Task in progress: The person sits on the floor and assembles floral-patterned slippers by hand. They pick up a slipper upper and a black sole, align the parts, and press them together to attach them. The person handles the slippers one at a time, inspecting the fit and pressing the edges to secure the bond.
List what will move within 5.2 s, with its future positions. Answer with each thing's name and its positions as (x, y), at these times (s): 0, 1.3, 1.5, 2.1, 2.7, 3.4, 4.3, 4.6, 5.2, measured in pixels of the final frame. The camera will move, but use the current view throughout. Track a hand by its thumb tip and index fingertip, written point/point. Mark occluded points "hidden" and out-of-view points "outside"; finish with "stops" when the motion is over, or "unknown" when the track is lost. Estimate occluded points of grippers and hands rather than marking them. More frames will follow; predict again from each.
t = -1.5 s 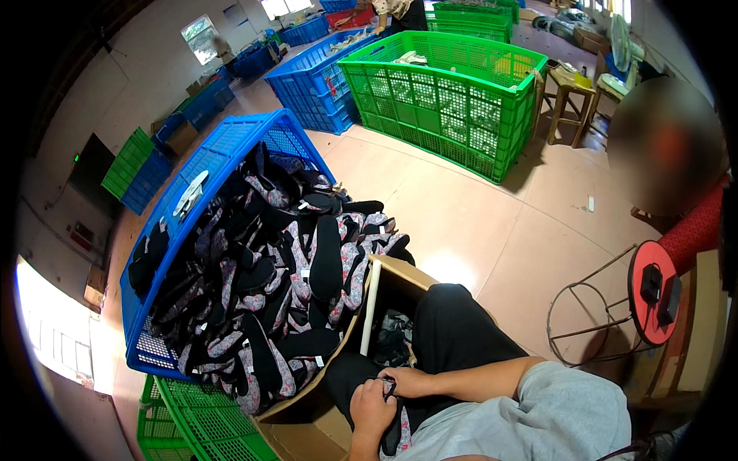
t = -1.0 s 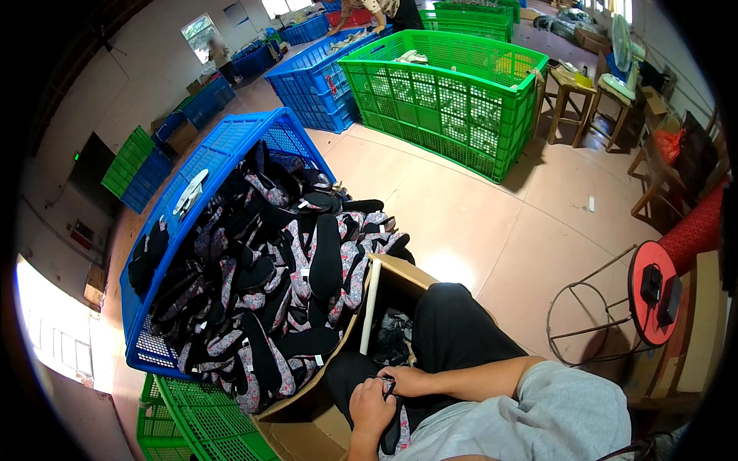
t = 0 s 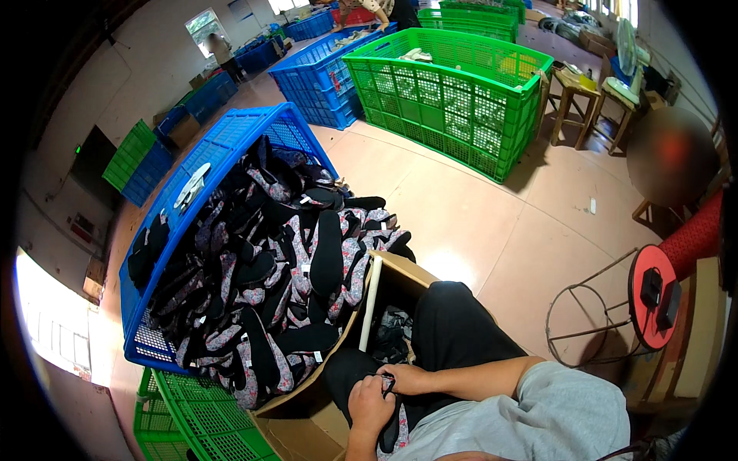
floral slipper with black sole: (393, 424) (395, 423) (395, 424) (395, 422) (395, 422) (395, 423) (386, 416) (381, 407) (389, 420)
small black thread snips: hidden hidden hidden hidden hidden hidden (386, 373) (372, 355) (385, 377)
left hand: (389, 394)/(383, 389) (390, 394)/(384, 388) (390, 394)/(384, 389) (390, 394)/(384, 389) (390, 394)/(384, 389) (390, 394)/(384, 389) (363, 397)/(354, 379) (355, 386)/(336, 362) (363, 404)/(359, 388)
right hand: (384, 388)/(379, 373) (384, 387)/(380, 373) (383, 387)/(380, 373) (385, 387)/(380, 372) (384, 386)/(380, 372) (385, 386)/(380, 373) (390, 390)/(380, 370) (376, 368)/(361, 352) (392, 384)/(377, 379)

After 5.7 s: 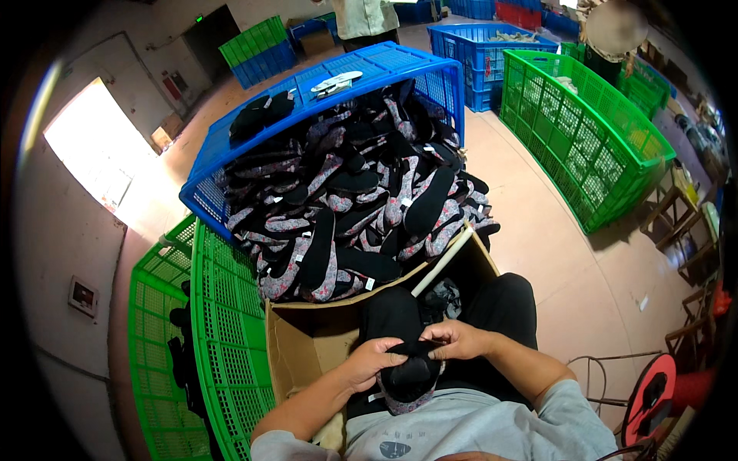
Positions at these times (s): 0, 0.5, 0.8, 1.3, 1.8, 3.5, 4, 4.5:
small black thread snips: (428, 343) (427, 329) (426, 328) (432, 330) stops
left hand: (404, 357)/(410, 352) (394, 352)/(410, 345) (389, 367)/(404, 347) (382, 369)/(393, 353) (382, 369)/(388, 349) (385, 375)/(397, 356) stops
right hand: (429, 358)/(419, 350) (423, 348)/(411, 338) (426, 346)/(411, 331) stops

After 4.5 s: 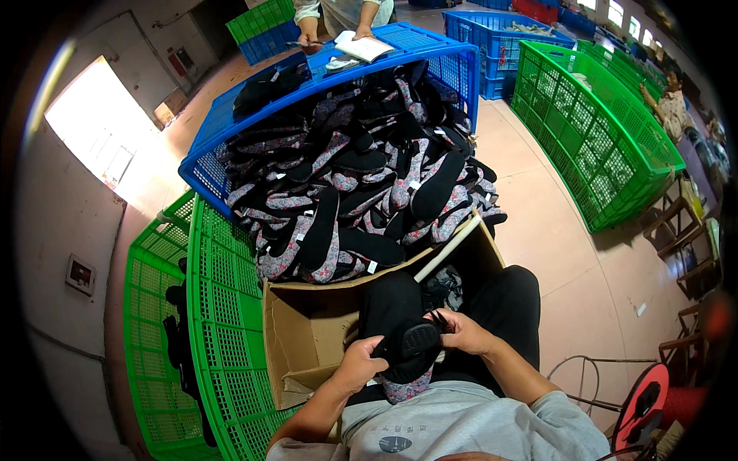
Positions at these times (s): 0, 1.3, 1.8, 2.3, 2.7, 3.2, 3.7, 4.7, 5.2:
floral slipper with black sole: (409, 360) (381, 314) (382, 315) (386, 323) (390, 325) (390, 321) (388, 323) (384, 321) (377, 319)
small black thread snips: (442, 320) (444, 313) (445, 313) (455, 320) (454, 321) (453, 322) (451, 328) (455, 316) (451, 309)
left hand: (387, 365)/(399, 346) (359, 335)/(366, 311) (362, 337)/(367, 313) (334, 323)/(339, 318) (327, 322)/(320, 313) (380, 336)/(377, 327) (406, 337)/(399, 333) (403, 337)/(389, 341) (391, 332)/(377, 341)
right hand: (431, 342)/(421, 321) (433, 322)/(429, 319) (432, 325)/(430, 322) (436, 330)/(436, 318) unknown

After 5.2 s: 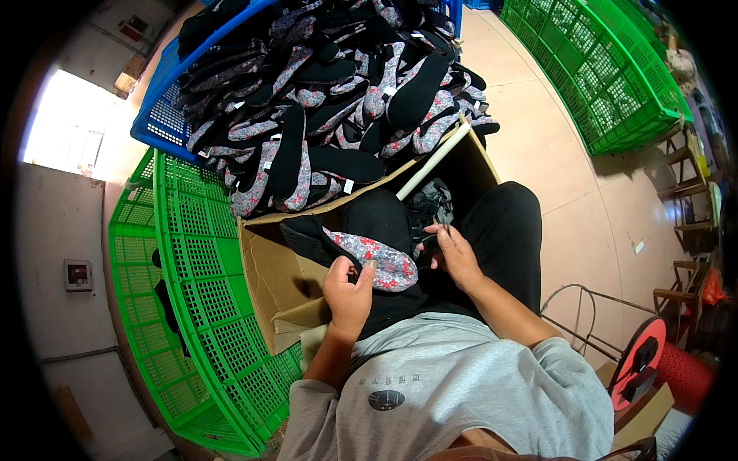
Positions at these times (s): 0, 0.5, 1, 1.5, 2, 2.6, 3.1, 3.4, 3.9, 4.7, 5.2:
floral slipper with black sole: (354, 250) (348, 251) (355, 253) (358, 252) (342, 248) (298, 238) (305, 232) (337, 235) (356, 238) stops
small black thread snips: (441, 232) (418, 250) (416, 255) (415, 254) (436, 230) (432, 232) (423, 239) (407, 241) (394, 239) (399, 236) (396, 241)
left hand: (372, 264)/(357, 276) (365, 261)/(352, 275) (375, 269)/(359, 278) (380, 269)/(363, 279) (330, 248)/(330, 242) (286, 251)/(289, 240) (281, 255)/(287, 245) (303, 260)/(317, 250) (317, 258)/(336, 247) stops
right hand: (442, 230)/(428, 232) (420, 251)/(416, 249) (418, 263)/(411, 254) (418, 261)/(412, 256) (441, 228)/(432, 232) (437, 230)/(428, 236) (423, 245)/(418, 233) (406, 253)/(402, 231) (395, 254)/(392, 228) (401, 245)/(397, 226) (398, 254)/(393, 235)

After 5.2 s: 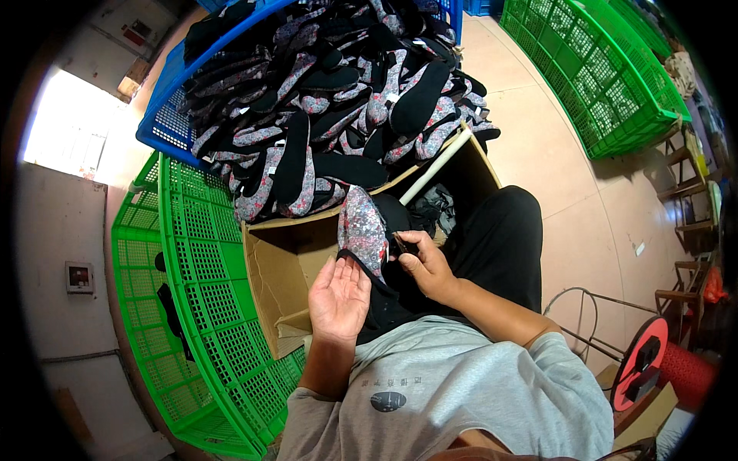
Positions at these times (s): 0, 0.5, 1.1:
floral slipper with black sole: (364, 240) (368, 239) (379, 225)
small black thread snips: (400, 244) (404, 239) (447, 216)
left hand: (326, 260)/(344, 250) (332, 258)/(347, 249) (346, 254)/(353, 235)
right hand: (402, 257)/(397, 239) (405, 248)/(401, 233) (438, 214)/(431, 216)

